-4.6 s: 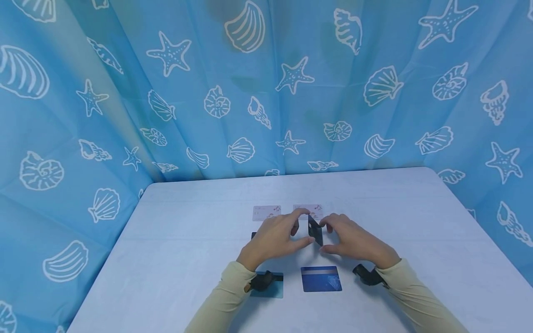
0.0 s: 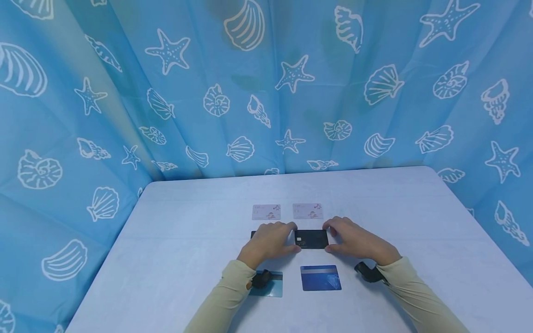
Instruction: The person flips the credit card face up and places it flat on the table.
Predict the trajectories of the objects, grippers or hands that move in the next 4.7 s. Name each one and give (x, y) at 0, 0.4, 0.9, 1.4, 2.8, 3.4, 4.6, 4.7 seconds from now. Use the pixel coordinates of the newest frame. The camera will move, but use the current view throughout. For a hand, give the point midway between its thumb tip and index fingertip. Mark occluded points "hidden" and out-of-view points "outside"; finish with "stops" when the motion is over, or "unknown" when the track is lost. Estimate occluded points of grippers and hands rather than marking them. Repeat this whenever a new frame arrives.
left hand: (301, 236) (301, 235) (302, 234) (299, 226) (260, 271) (260, 279) stops
right hand: (325, 237) (325, 237) (326, 236) (322, 224) (286, 260) (285, 277) (283, 283) (283, 283)

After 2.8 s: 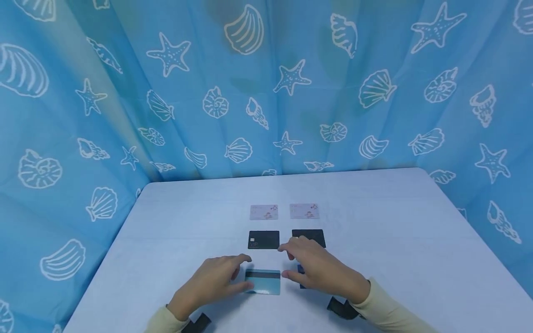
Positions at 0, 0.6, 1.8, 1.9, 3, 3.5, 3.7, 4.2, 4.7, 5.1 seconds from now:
left hand: (258, 269) (258, 278) (258, 277) (258, 278) (258, 281) (257, 280) (257, 280) (258, 278) (262, 277) (266, 273)
right hand: (283, 259) (282, 275) (280, 281) (280, 281) (279, 282) (279, 283) (278, 282) (279, 280) (278, 277) (278, 275)

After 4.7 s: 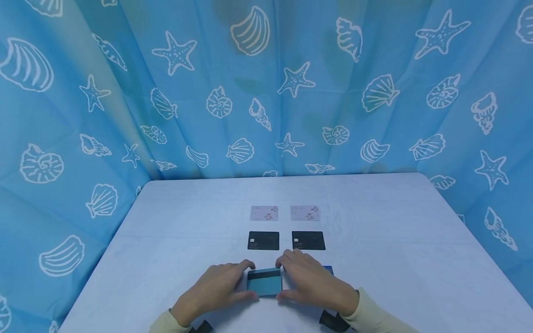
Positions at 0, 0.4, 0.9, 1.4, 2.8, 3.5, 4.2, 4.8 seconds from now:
teal VIP card: (265, 282) (266, 280) (268, 279) (269, 278) (274, 276) (276, 272) stops
left hand: (262, 278) (266, 274) (273, 272) (277, 272) (284, 270) (284, 268) stops

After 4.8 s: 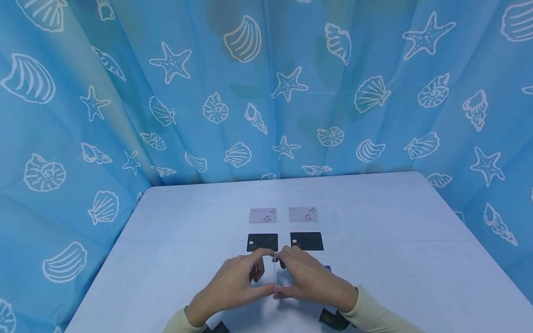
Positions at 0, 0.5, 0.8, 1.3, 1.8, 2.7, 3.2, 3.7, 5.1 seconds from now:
teal VIP card: (276, 271) (274, 269) (271, 268) (268, 266) (266, 267) (265, 270) (264, 274) (265, 275) (262, 281)
left hand: (282, 266) (278, 263) (273, 260) (264, 261) (260, 262) (257, 267) (257, 272) (257, 274) (257, 279)

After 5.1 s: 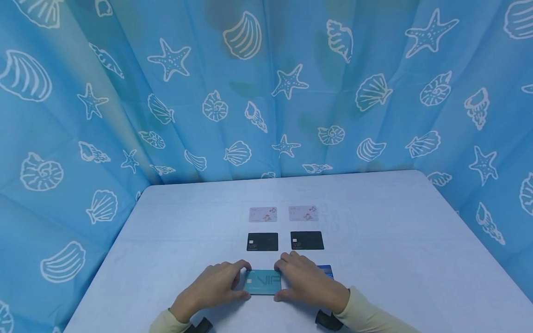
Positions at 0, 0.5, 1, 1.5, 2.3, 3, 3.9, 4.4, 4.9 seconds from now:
teal VIP card: (263, 282) (263, 282) (263, 283) (252, 278) stops
dark blue card: (326, 270) (326, 270) (326, 270) (326, 270) (326, 270) (314, 273) (316, 273) (318, 280) (320, 283)
left hand: (257, 278) (257, 278) (258, 277) (261, 261) (299, 265) (304, 272) stops
right hand: (277, 280) (277, 280) (278, 278) (289, 249) (322, 256) (328, 272) stops

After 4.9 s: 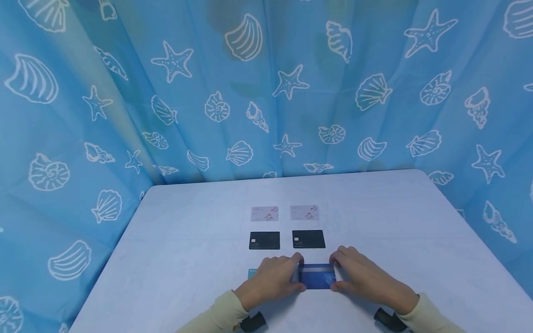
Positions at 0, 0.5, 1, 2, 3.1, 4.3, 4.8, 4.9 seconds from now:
dark blue card: (317, 276) (316, 276) (317, 276) (320, 272) (323, 267) (325, 254) stops
left hand: (307, 271) (307, 271) (306, 271) (312, 266) (324, 261) (330, 254) stops
right hand: (330, 272) (330, 273) (329, 272) (334, 266) (331, 261) (330, 257) (325, 262) (323, 263)

